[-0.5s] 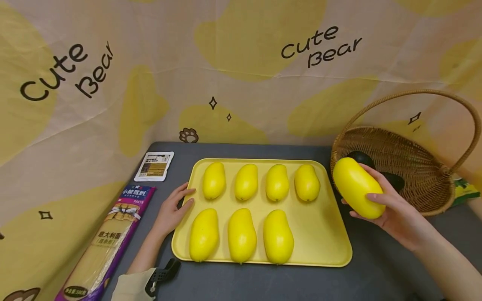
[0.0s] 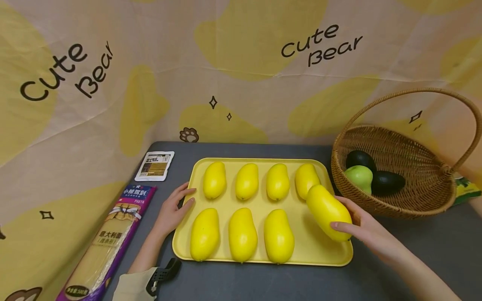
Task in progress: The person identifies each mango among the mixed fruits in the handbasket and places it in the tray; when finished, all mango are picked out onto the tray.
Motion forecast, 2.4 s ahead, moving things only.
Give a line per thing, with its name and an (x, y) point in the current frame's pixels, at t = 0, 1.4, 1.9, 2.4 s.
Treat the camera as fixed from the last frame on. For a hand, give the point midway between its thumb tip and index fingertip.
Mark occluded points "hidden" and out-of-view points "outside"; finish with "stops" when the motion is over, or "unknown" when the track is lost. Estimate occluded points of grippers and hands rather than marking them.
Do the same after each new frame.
yellow mango: (329, 212) (317, 237) (317, 238) hidden
right hand: (329, 209) (310, 226) (312, 226) unknown

